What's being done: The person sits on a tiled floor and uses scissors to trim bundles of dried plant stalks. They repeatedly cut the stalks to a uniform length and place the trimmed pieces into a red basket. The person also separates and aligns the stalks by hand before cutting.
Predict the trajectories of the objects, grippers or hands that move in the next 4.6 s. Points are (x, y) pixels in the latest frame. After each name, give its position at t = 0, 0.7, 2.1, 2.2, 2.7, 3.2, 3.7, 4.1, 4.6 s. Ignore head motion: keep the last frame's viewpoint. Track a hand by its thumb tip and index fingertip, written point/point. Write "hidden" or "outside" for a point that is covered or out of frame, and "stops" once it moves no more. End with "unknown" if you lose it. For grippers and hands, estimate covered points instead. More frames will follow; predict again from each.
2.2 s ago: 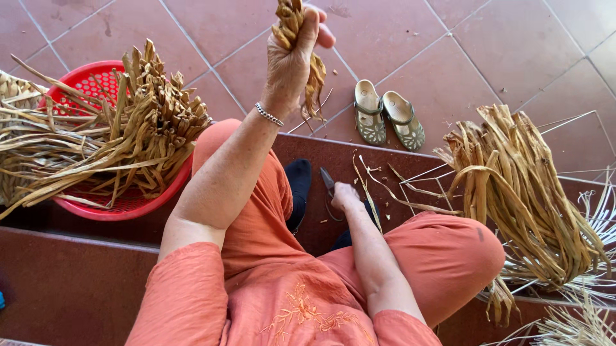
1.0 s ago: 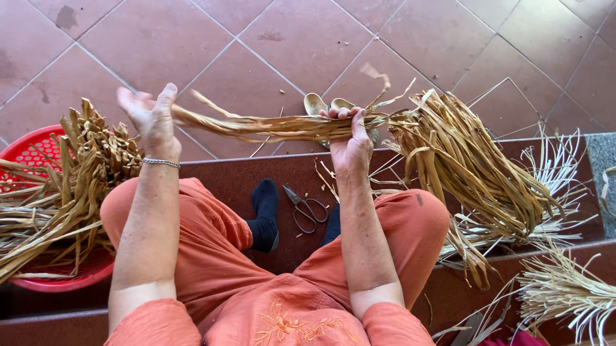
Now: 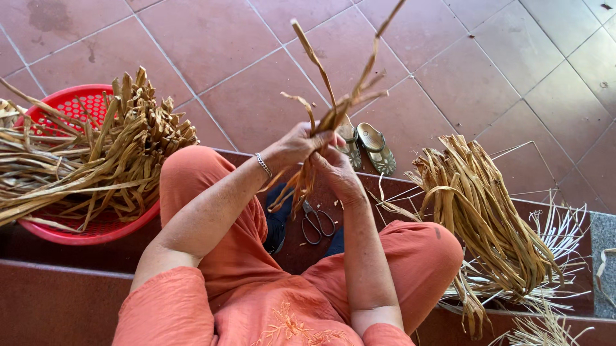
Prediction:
dark metal scissors: (314, 220) (308, 214) (336, 158) (335, 159) (338, 157) (355, 153) (360, 152) (358, 153) (366, 152)
slim bundle of dried stalks: (322, 133) (290, 105) (306, 112) (305, 109) (306, 113) (314, 116) stops
left hand: (333, 134)/(340, 142) (312, 108)/(311, 104) (321, 116)/(320, 113) (320, 114)/(319, 111) (322, 116)/(320, 113) (323, 119)/(325, 127) (324, 125)/(320, 138) (327, 123)/(317, 141) (322, 121)/(307, 141)
right hand: (316, 156)/(312, 149) (311, 229)/(314, 212) (346, 156)/(331, 137) (341, 156)/(329, 136) (343, 153)/(332, 138) (368, 151)/(347, 131) (370, 152)/(353, 128) (373, 152)/(349, 130) (385, 149)/(352, 129)

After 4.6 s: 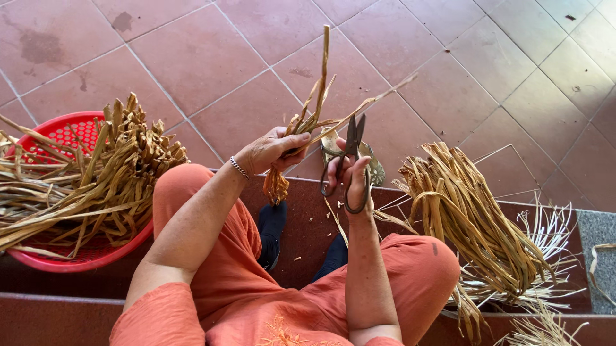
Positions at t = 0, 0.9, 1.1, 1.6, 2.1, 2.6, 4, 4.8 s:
dark metal scissors: (350, 161) (387, 157) (364, 161) (352, 164) (356, 163) (341, 163) (384, 162) (355, 164)
slim bundle of dried stalks: (298, 133) (291, 139) (289, 141) (292, 144) (298, 139) (302, 147) (289, 127) (70, 127)
left hand: (308, 135)/(295, 155) (298, 146)/(281, 159) (294, 148)/(276, 160) (300, 151)/(280, 163) (309, 144)/(306, 148) (314, 153)/(312, 134) (305, 139)/(304, 125) outside
right hand: (370, 159)/(338, 142) (394, 159)/(371, 140) (372, 159)/(347, 145) (358, 160)/(338, 146) (363, 166)/(351, 143) (342, 162)/(334, 150) (394, 157)/(375, 144) (385, 148)/(364, 146)

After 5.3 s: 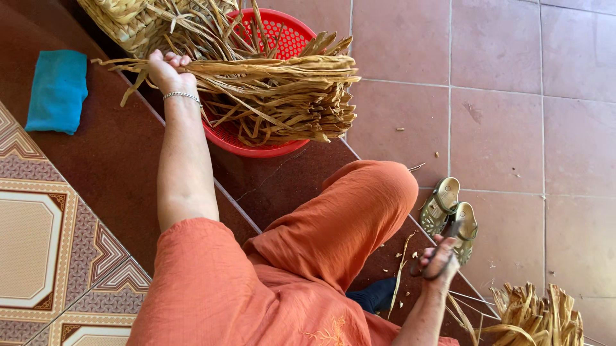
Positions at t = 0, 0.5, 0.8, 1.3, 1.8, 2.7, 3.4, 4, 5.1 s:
dark metal scissors: (441, 250) (393, 262) (390, 268) (386, 261) (374, 246) (386, 265) stops
red plastic basket of stalks: (262, 85) (262, 85) (262, 85) (262, 101) (259, 107) (303, 145) stops
thick bundle of dried stalks: hidden hidden hidden hidden hidden hidden (457, 264) (482, 254) (479, 268)
left hand: (156, 41)/(162, 48) (171, 40)/(163, 46) (207, 86)/(190, 85) (293, 171)/(281, 167) (304, 147)/(300, 140) (523, 232)/(516, 233) (509, 243)/(504, 255) (489, 268)/(480, 275) (496, 260)/(495, 270)
right hand: (451, 238)/(434, 239) (385, 248)/(396, 246) (379, 255)/(393, 250) (371, 252)/(384, 246) (359, 246)/(373, 240) (495, 332)/(512, 333) (434, 299)/(433, 296) (457, 314)/(459, 316) (461, 304)/(473, 296)

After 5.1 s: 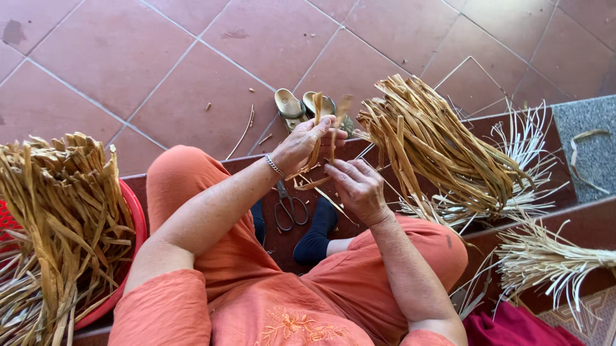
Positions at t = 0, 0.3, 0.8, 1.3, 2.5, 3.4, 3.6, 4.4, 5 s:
thick bundle of dried stalks: (320, 139) (322, 138) (315, 130) (318, 129) (355, 144) (351, 145) (343, 149) (306, 150) (314, 153)
left hand: (325, 120)/(337, 123) (326, 122)/(335, 130) (328, 128)/(328, 131) (330, 133)/(330, 136) (354, 136)/(357, 130) (352, 138)/(361, 132) (346, 135)/(355, 134) (330, 141)/(327, 136) (333, 144)/(333, 146)
right hand: (334, 175)/(328, 164) (350, 166)/(344, 157) (384, 145)/(400, 143) (387, 142)/(397, 133) (364, 148)/(356, 140) (358, 147)/(350, 153) (360, 151)/(349, 159) (364, 155)/(372, 150) (353, 153)/(354, 148)

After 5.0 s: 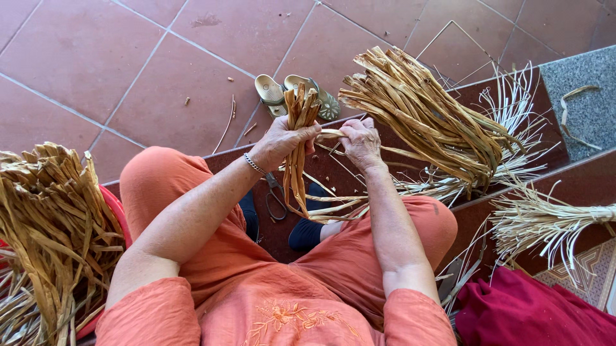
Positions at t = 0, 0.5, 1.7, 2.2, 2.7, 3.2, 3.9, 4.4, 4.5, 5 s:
thick bundle of dried stalks: (298, 139) (311, 138) (313, 139) (334, 134) (339, 136) (333, 129) (321, 119) (317, 120) (336, 129) (315, 76)
left hand: (317, 128)/(318, 130) (334, 121)/(335, 122) (332, 119)/(332, 119) (352, 117)/(354, 113) (354, 122)/(356, 118) (343, 110)/(350, 108) (332, 98)/(333, 100) (326, 100)/(328, 103) (348, 109)/(349, 110) (329, 56)/(329, 55)
right hand: (340, 135)/(341, 130) (343, 127)/(347, 116) (340, 122)/(345, 118) (346, 125)/(353, 114) (372, 106)/(362, 112) (360, 122)/(359, 117) (360, 151)/(360, 153) (357, 151)/(357, 155) (359, 155)/(358, 157) (358, 149)/(360, 150)

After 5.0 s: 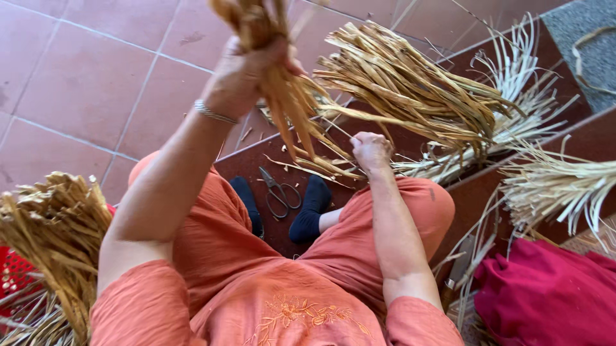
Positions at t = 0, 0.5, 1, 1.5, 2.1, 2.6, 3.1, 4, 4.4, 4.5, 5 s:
dark metal scissors: (278, 193) (278, 193) (278, 193) (278, 193) (281, 191) (284, 187) (246, 160) (248, 149) (261, 142) (271, 136) (243, 129)
thick bundle of dried stalks: (274, 67) (152, 102) (136, 125) (149, 137) (138, 135) (125, 136) (124, 130) (154, 134) (160, 138) (152, 136) (173, 138)
left hand: (283, 45)/(284, 44) (109, 60)/(125, 61) (133, 106)/(139, 89) (166, 117)/(172, 113) (144, 108)/(150, 108) (129, 111)/(128, 101) (132, 105)/(124, 95) (166, 112)/(163, 105) (171, 117)/(171, 110) (165, 116)/(166, 110) (180, 117)/(186, 113)
right hand: (350, 136)/(353, 137) (355, 142)/(359, 143) (243, 146)/(235, 133) (258, 116)/(258, 110) (272, 201)/(278, 192) (288, 199)/(289, 183) (248, 150)/(223, 160) (249, 133)/(227, 145) (269, 123)/(246, 141) (278, 115)/(254, 134) (217, 147)/(219, 123)

